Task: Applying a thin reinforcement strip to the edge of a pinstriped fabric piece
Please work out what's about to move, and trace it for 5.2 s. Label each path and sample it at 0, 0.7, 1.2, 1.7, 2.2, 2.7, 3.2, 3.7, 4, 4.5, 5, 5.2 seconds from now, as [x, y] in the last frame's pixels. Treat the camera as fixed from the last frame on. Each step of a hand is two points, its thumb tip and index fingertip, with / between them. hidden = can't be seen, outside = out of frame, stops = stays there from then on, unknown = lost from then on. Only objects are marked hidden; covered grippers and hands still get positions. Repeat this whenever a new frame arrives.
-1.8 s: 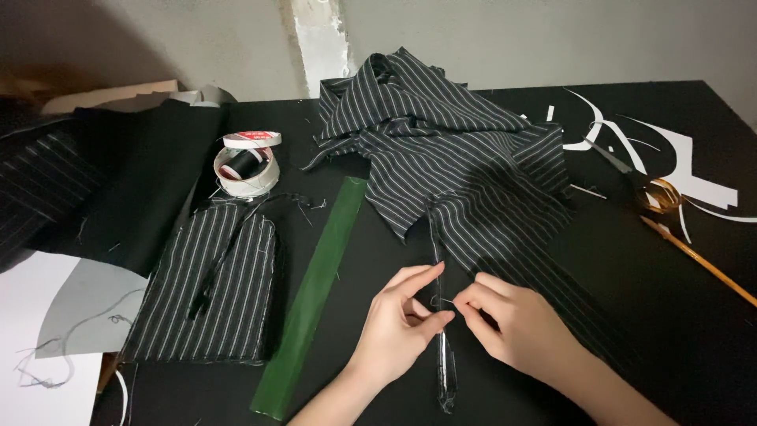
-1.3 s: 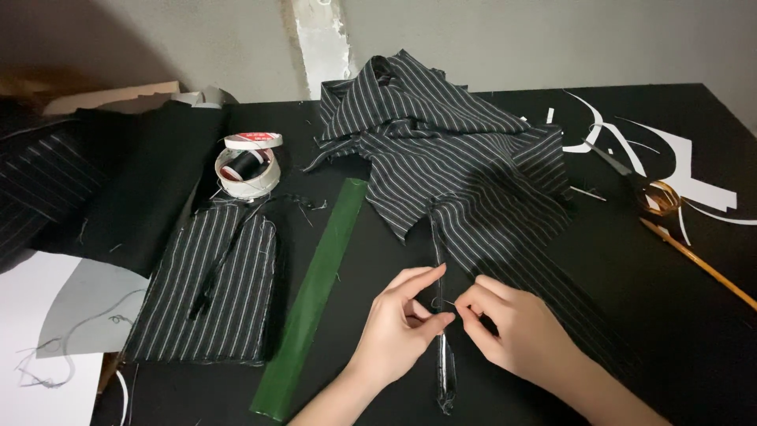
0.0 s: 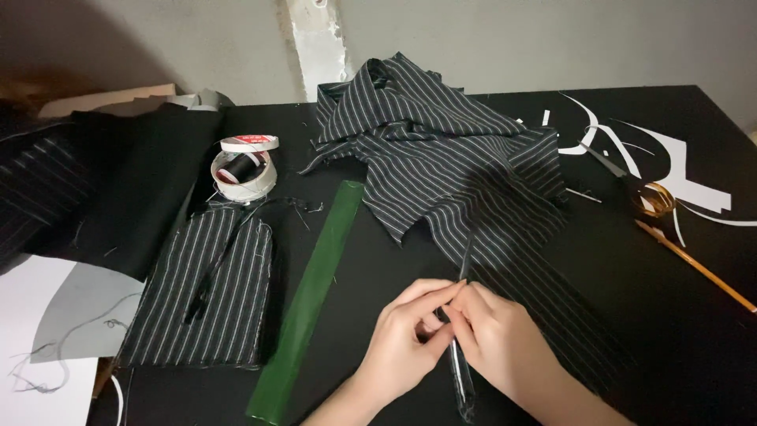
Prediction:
narrow dark pinstriped fabric strip: [454, 317] [463, 319] [455, 318] [444, 307] [448, 312] [446, 313] [442, 315] [441, 311] stops
sewing needle with thread: hidden hidden [500, 248] [462, 285] hidden hidden hidden [468, 299] hidden hidden hidden hidden
left hand: [448, 324]/[465, 286] [468, 348]/[469, 292] [461, 343]/[459, 286] [453, 315]/[455, 286] [455, 320]/[459, 284] [455, 324]/[458, 289] [454, 323]/[458, 297] [450, 323]/[453, 289] [447, 321]/[454, 290] [441, 317]/[449, 294] [435, 297]/[438, 277] [434, 297]/[437, 278]
right hand: [456, 311]/[464, 323] [470, 308]/[477, 319] [519, 262]/[524, 265] [474, 290]/[469, 288] [457, 308]/[454, 315] [454, 311]/[455, 322] [451, 323]/[451, 316] [483, 289]/[479, 293] [572, 250]/[568, 257] [491, 282]/[475, 272] [446, 308]/[448, 319] [443, 311]/[448, 319]

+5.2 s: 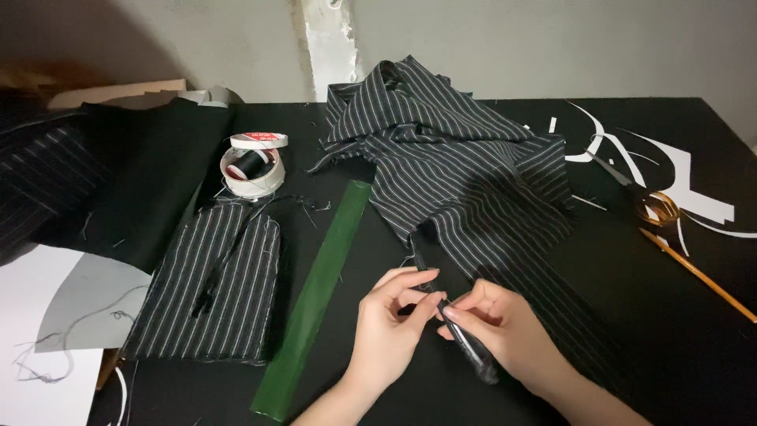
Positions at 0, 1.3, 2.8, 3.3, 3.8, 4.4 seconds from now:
left hand: [439, 296]/[442, 277] [448, 311]/[451, 287] [446, 315]/[455, 285] [453, 327]/[461, 306] [459, 322]/[459, 288] [460, 330]/[459, 289]
right hand: [447, 311]/[451, 318] [469, 305]/[461, 305] [462, 309]/[458, 313] [457, 307]/[456, 306] [468, 290]/[455, 284] [474, 297]/[473, 304]

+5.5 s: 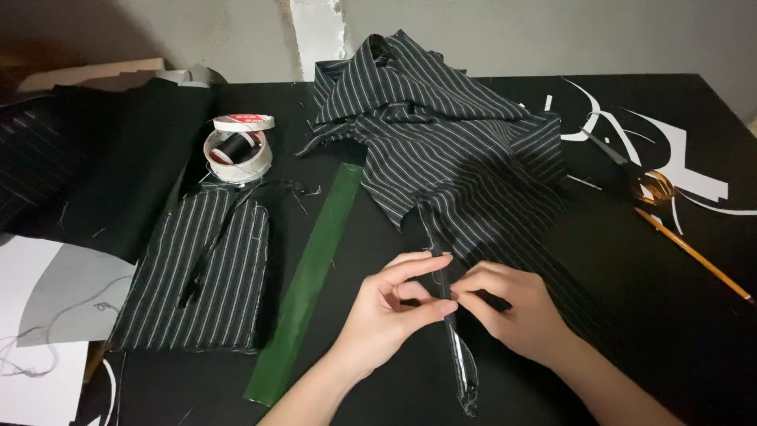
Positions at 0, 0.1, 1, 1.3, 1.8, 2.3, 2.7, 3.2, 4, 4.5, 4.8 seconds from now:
left hand: [452, 306]/[453, 261] [453, 308]/[452, 263] [447, 312]/[451, 281] [448, 313]/[451, 282] [448, 314]/[451, 282] [442, 310]/[449, 277] [439, 302]/[446, 279] [436, 305]/[445, 273] [439, 309]/[455, 288] [439, 314]/[459, 304] [431, 303]/[447, 277]
right hand: [457, 293]/[451, 298] [457, 292]/[453, 298] [448, 298]/[450, 311] [449, 308]/[446, 295] [463, 292]/[462, 300] [555, 236]/[551, 243] [478, 280]/[468, 277] [465, 298]/[472, 309] [463, 304]/[466, 309] [459, 312]/[461, 322] [448, 303]/[454, 300]

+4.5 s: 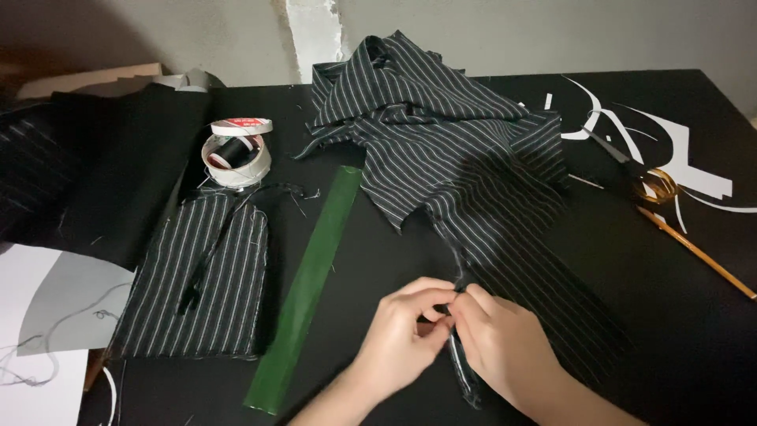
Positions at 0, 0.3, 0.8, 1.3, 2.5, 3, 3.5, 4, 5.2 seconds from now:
narrow dark pinstriped fabric strip: [451, 310] [434, 295] [447, 297] [458, 310] [449, 302] [444, 301] stops
sewing needle with thread: [452, 288] [453, 281] [456, 269] hidden hidden hidden hidden hidden hidden
left hand: [441, 317]/[461, 306] [433, 306]/[449, 279] [450, 311]/[458, 279] [463, 327]/[468, 292] [453, 314]/[458, 274] [449, 317]/[454, 281] [448, 317]/[453, 284] [449, 321]/[456, 289] [449, 319]/[456, 282]
right hand: [461, 314]/[464, 324] [450, 305]/[456, 302] [464, 280]/[458, 283] [473, 293]/[471, 302] [459, 303]/[455, 310] [453, 304]/[455, 315] [450, 311]/[447, 308] [455, 312]/[454, 297] [452, 303]/[448, 304]

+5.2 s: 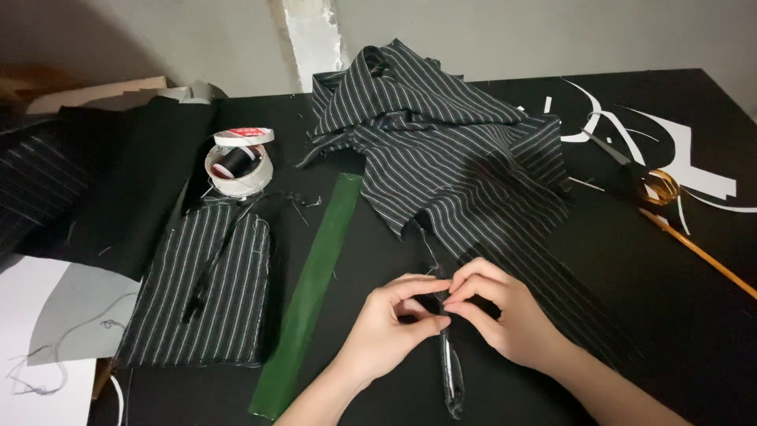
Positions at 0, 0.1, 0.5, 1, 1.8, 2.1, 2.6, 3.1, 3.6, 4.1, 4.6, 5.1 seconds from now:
narrow dark pinstriped fabric strip: [441, 308] [440, 306] [429, 297] [433, 296] [438, 300] [434, 296] [438, 300] [438, 302] [440, 303] [443, 310] [435, 300] [441, 309]
left hand: [447, 322]/[453, 285] [446, 321]/[453, 285] [436, 310]/[442, 272] [437, 296]/[437, 280] [445, 302]/[440, 277] [443, 302]/[441, 276] [446, 310]/[447, 280] [447, 315]/[448, 281] [444, 313]/[451, 284] [438, 315]/[457, 291] [435, 309]/[445, 278] [448, 320]/[454, 287]
right hand: [450, 306]/[446, 307] [455, 303]/[451, 305] [540, 243]/[531, 250] [472, 282]/[463, 289] [442, 320]/[472, 329] [478, 287]/[458, 293] [477, 292]/[462, 287] [464, 304]/[464, 312] [457, 306]/[460, 313] [457, 303]/[455, 314] [453, 299]/[464, 313] [448, 306]/[457, 317]

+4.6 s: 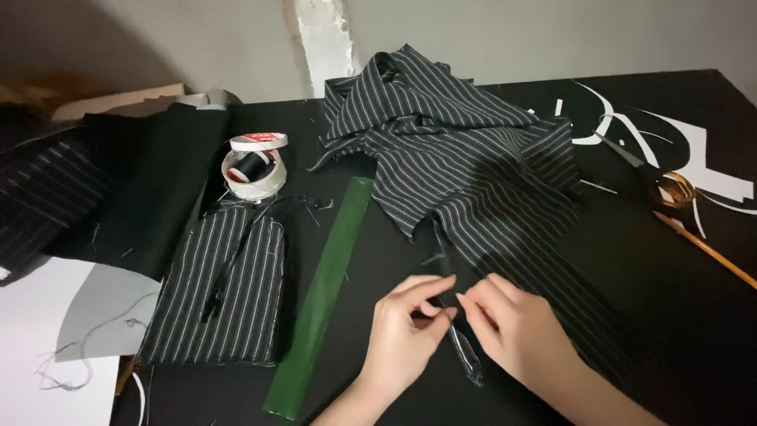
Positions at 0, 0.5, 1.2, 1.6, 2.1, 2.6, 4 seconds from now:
narrow dark pinstriped fabric strip: [447, 304] [454, 313] [468, 314] [462, 310] [457, 307] [457, 307] [457, 314]
sewing needle with thread: [455, 295] hidden hidden [507, 245] hidden hidden hidden
left hand: [448, 313]/[457, 283] [460, 324]/[466, 291] [474, 346]/[474, 295] [469, 341]/[471, 292] [466, 332]/[465, 283] [466, 331]/[464, 281] [464, 331]/[463, 296]
right hand: [465, 303]/[476, 317] [460, 310]/[469, 321] [479, 307]/[480, 317] [522, 258]/[536, 270] [470, 310]/[464, 311] [466, 313]/[467, 321] [455, 319]/[449, 316]

